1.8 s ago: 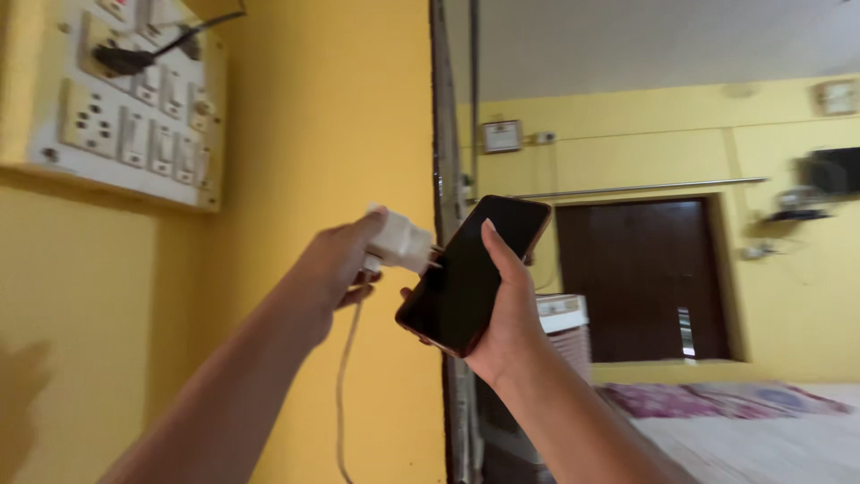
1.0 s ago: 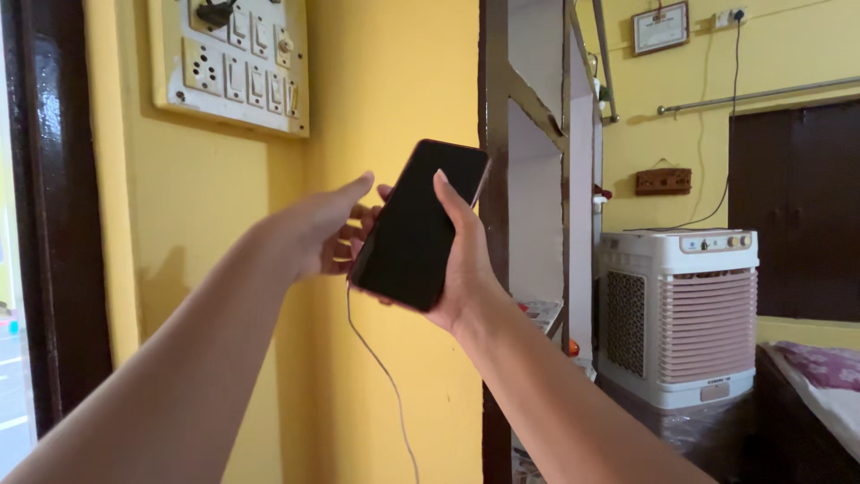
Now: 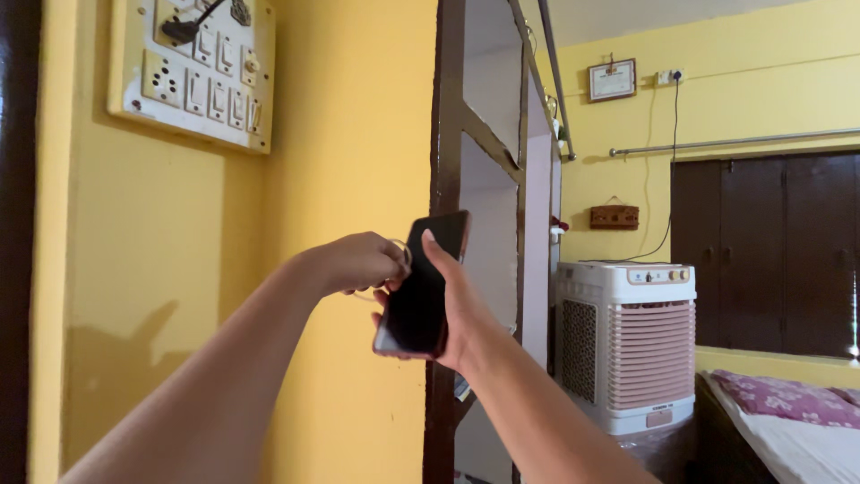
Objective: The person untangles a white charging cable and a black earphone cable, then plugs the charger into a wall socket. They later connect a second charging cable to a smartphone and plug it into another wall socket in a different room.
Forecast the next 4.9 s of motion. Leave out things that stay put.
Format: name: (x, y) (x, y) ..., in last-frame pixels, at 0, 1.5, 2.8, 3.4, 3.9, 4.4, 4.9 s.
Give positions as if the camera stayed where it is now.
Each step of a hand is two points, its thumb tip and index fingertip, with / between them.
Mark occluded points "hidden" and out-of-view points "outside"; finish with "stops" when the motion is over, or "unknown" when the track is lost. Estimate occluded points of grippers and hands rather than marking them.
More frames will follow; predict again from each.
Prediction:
black smartphone in red case: (422, 286) (479, 256) (454, 266) (463, 308) (517, 293) (516, 288) (498, 292)
white charger with cable: (399, 258) (413, 353) (427, 369) (451, 406) (378, 379) (385, 409) (412, 443)
left hand: (395, 275)/(400, 283) (401, 207)/(414, 207) (403, 254)/(408, 248) (406, 283)/(412, 288) (428, 277)/(413, 304) (411, 278)/(423, 287) (417, 338)/(420, 345)
right hand: (426, 236)/(395, 270) (484, 232)/(452, 235) (458, 230)/(420, 235) (472, 273)/(436, 277) (524, 270)/(497, 266) (507, 267)/(486, 254) (489, 276)/(471, 256)

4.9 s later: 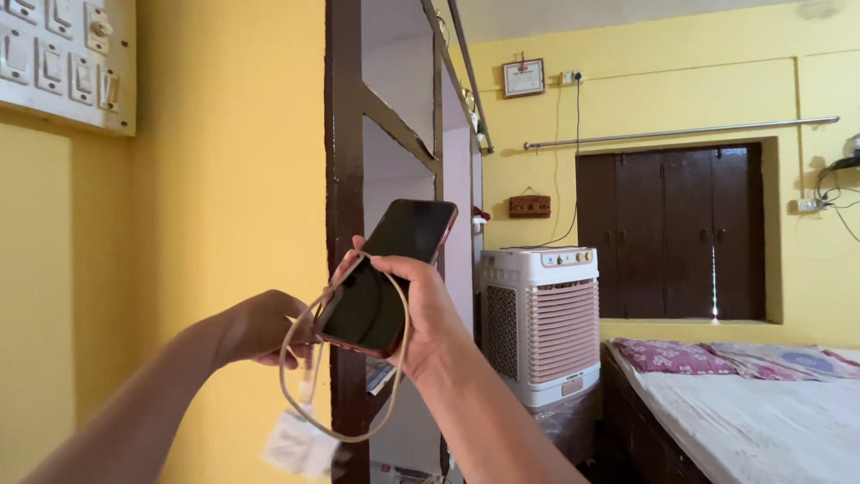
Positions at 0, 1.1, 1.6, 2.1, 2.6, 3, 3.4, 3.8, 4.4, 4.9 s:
black smartphone in red case: (387, 276) (431, 277) (437, 287) (418, 362) (360, 407) (336, 427) (326, 433) (317, 447) (343, 441) (342, 439)
white charger with cable: (301, 445) (372, 421) (410, 458) outside outside outside outside outside outside outside
left hand: (313, 332)/(317, 340) (338, 269)/(357, 262) (350, 296)/(356, 306) (331, 349)/(337, 395) (287, 405)/(283, 444) (255, 418)/(215, 462) (241, 468)/outside (219, 420)/(245, 478) (272, 463)/(290, 459) (266, 459)/(272, 452)
right hand: (376, 260)/(358, 240) (436, 249)/(427, 258) (456, 264)/(441, 271) (434, 341)/(418, 342) (378, 387)/(357, 381) (334, 399)/(329, 401) (321, 401)/(319, 410) (333, 419)/(308, 409) (363, 415)/(336, 413) (366, 413)/(341, 416)

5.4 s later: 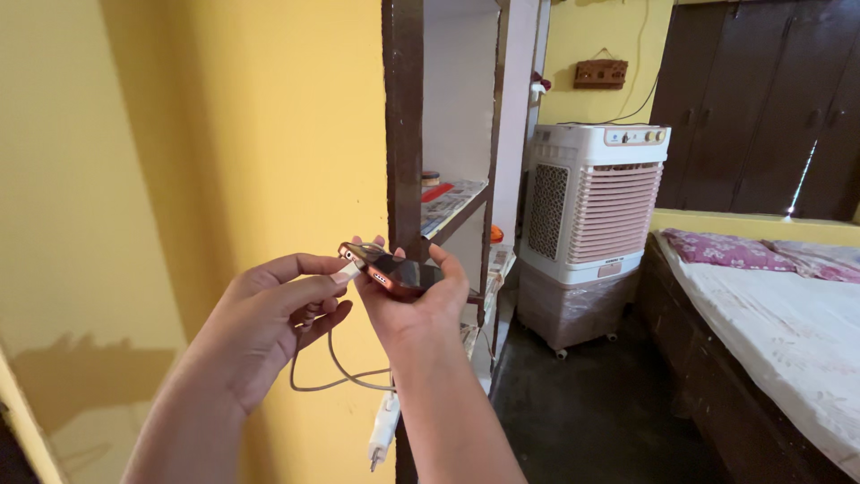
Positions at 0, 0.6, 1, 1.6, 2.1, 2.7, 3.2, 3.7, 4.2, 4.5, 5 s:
black smartphone in red case: (403, 273) (421, 265) (421, 259) (411, 265) (412, 267) (426, 266) (423, 268) (433, 269) (433, 259) (426, 244) (401, 228)
white charger with cable: (384, 426) (407, 427) (388, 398) (405, 420) (387, 419) (418, 436) (410, 441) (413, 451) (432, 439) (419, 426) (408, 397)
left hand: (337, 275)/(343, 274) (334, 278)/(335, 288) (354, 277)/(354, 282) (360, 258)/(343, 296) (347, 267)/(346, 296) (365, 262)/(358, 261) (381, 265)/(371, 265) (377, 283)/(363, 289) (381, 273)/(370, 284) (362, 254)/(359, 263) (358, 255)/(351, 268)
right hand: (433, 252)/(398, 244) (438, 233)/(420, 241) (436, 230)/(416, 235) (434, 239)/(405, 242) (427, 240)/(401, 241) (447, 242)/(423, 247) (456, 246)/(419, 248) (458, 245)/(428, 249) (454, 233)/(430, 240) (450, 215)/(424, 219) (415, 194)/(381, 204)

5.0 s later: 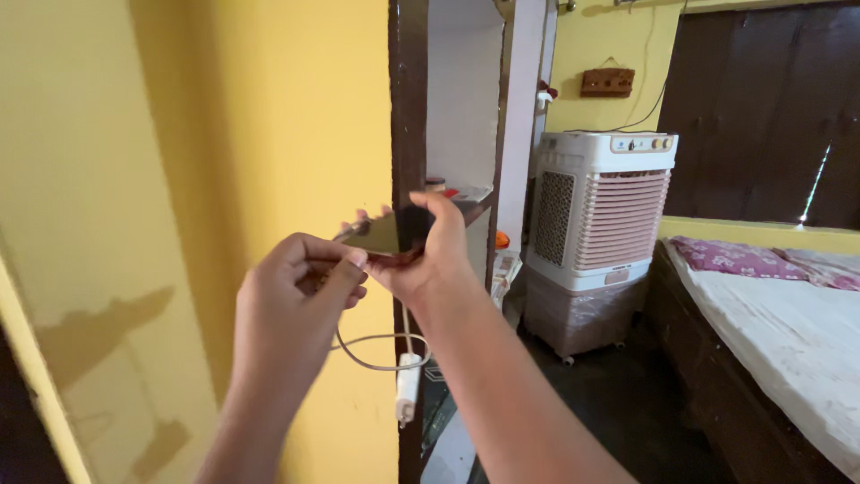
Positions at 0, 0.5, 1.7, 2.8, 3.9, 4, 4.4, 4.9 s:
black smartphone in red case: (403, 229) (360, 181) (409, 111) (433, 168) outside outside outside outside
white charger with cable: (407, 386) (341, 361) (368, 319) (206, 127) outside outside outside outside
left hand: (361, 252)/(355, 264) (328, 287)/(330, 270) (368, 301)/(377, 299) (205, 145)/(215, 108) outside outside outside outside
right hand: (416, 197)/(385, 206) (349, 115)/(300, 160) (431, 39)/(370, 72) (425, 117)/(393, 149) outside outside outside outside

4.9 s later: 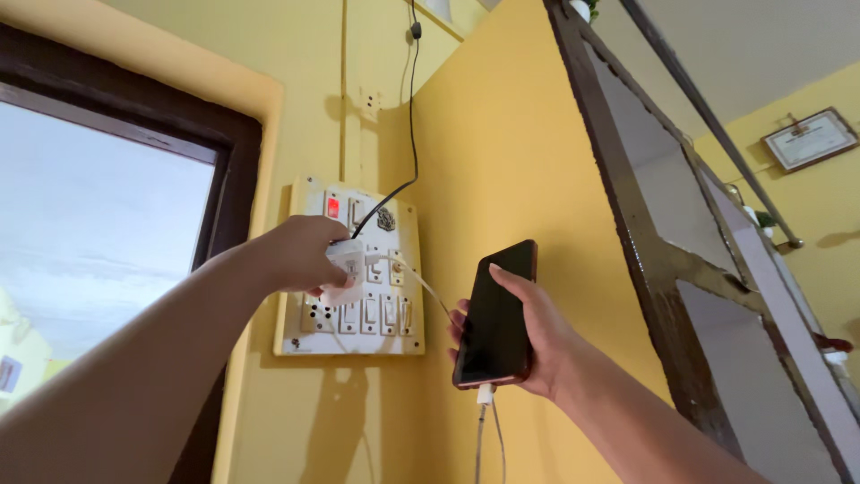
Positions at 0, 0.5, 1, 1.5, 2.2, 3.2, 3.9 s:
black smartphone in red case: (496, 316) (454, 324) (445, 323) (450, 318) (461, 341) (525, 364) (529, 367)
white charger with cable: (344, 272) (323, 288) (332, 294) (337, 287) (347, 306) stops
left hand: (349, 283)/(349, 253) (323, 303)/(327, 268) (331, 310)/(338, 273) (333, 304)/(347, 264) (339, 304)/(342, 295) (326, 370)/(348, 314) (358, 366)/(356, 313)
right hand: (494, 268)/(467, 304) (454, 281)/(431, 312) (449, 285)/(427, 312) (452, 278)/(431, 307) (466, 298)/(443, 326) (518, 318)/(493, 342) (521, 318)/(498, 340)

